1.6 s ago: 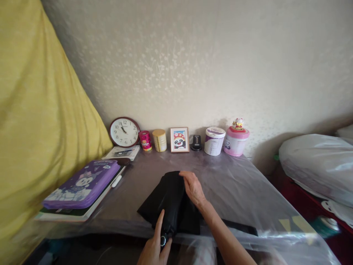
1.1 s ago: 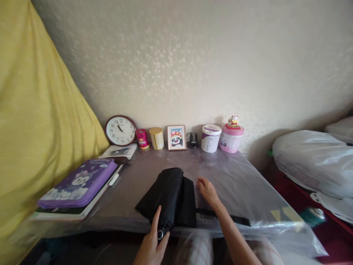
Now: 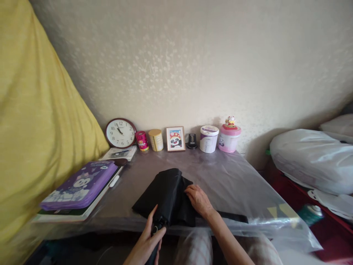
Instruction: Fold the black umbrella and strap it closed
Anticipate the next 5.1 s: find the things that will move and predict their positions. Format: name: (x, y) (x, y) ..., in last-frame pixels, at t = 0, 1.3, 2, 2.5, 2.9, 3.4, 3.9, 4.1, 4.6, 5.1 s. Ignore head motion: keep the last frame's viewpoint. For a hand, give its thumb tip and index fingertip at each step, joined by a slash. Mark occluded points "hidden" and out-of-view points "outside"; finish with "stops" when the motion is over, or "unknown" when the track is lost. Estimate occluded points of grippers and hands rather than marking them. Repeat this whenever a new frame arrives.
left hand: (166, 222)/(155, 207) (167, 222)/(157, 206) (168, 224)/(157, 206) (167, 224)/(158, 205) (165, 223)/(156, 206) (164, 225)/(158, 206) (165, 226)/(151, 209) (165, 231)/(154, 206) (164, 229)/(158, 208) (166, 225)/(156, 209)
right hand: (188, 191)/(183, 192) (196, 192)/(193, 187) (193, 190)/(194, 190) (190, 185)/(191, 184) (185, 184)/(186, 180) (173, 177)/(177, 171) (159, 202)/(156, 200) (158, 202)/(154, 201) (173, 185)/(168, 180) (188, 185)/(185, 181)

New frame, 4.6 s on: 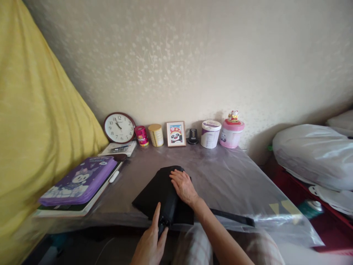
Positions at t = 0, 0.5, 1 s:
right hand: (174, 182)/(169, 177) (189, 181)/(186, 177) (193, 187)/(190, 181)

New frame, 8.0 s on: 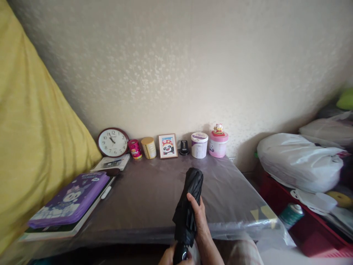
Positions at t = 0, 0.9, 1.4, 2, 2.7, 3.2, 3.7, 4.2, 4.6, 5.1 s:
black folding umbrella: (188, 208) (187, 211) (186, 213) (183, 205) (181, 209) (173, 216) (169, 218) (165, 218) (161, 216) (161, 216)
right hand: (190, 195)/(189, 192) (189, 194)/(190, 192) (189, 194)/(192, 194) (179, 200)/(183, 196) (180, 195)/(182, 192) (189, 193)/(175, 195) (179, 218)/(176, 225) (183, 218)/(180, 222) (180, 236)/(175, 222) (184, 220)/(180, 224)

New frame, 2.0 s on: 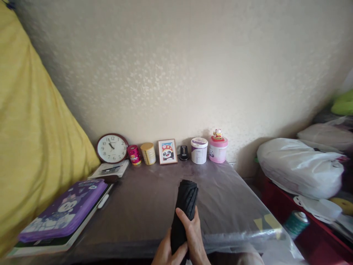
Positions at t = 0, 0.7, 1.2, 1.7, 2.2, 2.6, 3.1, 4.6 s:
black folding umbrella: (184, 215) (181, 219) (173, 227) (169, 229) (164, 229) (160, 227) (160, 227) (165, 236)
left hand: (187, 240)/(185, 225) (187, 250)/(186, 227) (172, 236)/(177, 237) (169, 238)/(175, 241) (166, 235)/(170, 235) (160, 232)/(167, 238) (158, 230)/(167, 248) (161, 240)/outside
right hand: (179, 209)/(183, 204) (180, 204)/(182, 200) (190, 201)/(175, 204) (180, 229)/(177, 237) (184, 229)/(180, 233) (181, 250)/(176, 234) (185, 231)/(180, 235) (182, 224)/(182, 223)

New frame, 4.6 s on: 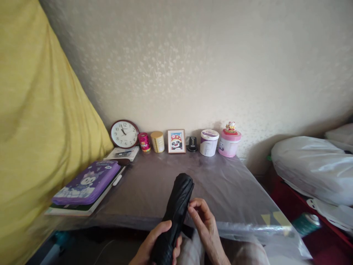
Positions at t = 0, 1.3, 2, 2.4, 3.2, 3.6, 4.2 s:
black folding umbrella: (174, 217) (180, 218) (187, 206) (183, 205) (180, 205) (180, 204) (177, 201)
left hand: (170, 220)/(180, 243) (171, 215)/(188, 233) (181, 214)/(176, 210) (174, 204)/(178, 226) (164, 207)/(165, 218) (167, 226)/(172, 208) (164, 215)/(162, 199)
right hand: (191, 209)/(190, 208) (189, 195)/(182, 196) (194, 191)/(194, 186) (190, 195)/(192, 188) (192, 201)/(196, 186) (194, 201)/(193, 192) (216, 197)/(212, 193)

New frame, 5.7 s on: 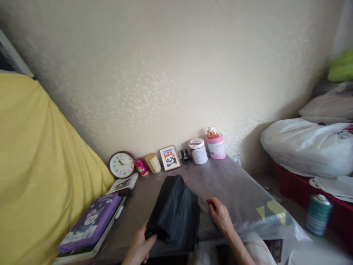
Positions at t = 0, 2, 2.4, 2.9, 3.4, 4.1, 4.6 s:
black folding umbrella: (173, 212) (174, 204) (174, 206) (175, 208) (183, 210) (181, 210) (179, 210)
left hand: (158, 231)/(156, 227) (165, 230)/(162, 246) (170, 227)/(168, 231) (171, 230)/(166, 224) (175, 236)/(170, 223) (176, 242)/(173, 225) (175, 241)/(169, 220)
right hand: (210, 204)/(206, 203) (195, 214)/(193, 209) (212, 214)/(210, 212) (214, 215)/(213, 214) (215, 201)/(216, 203) (168, 197)/(157, 199) (165, 192)/(162, 196)

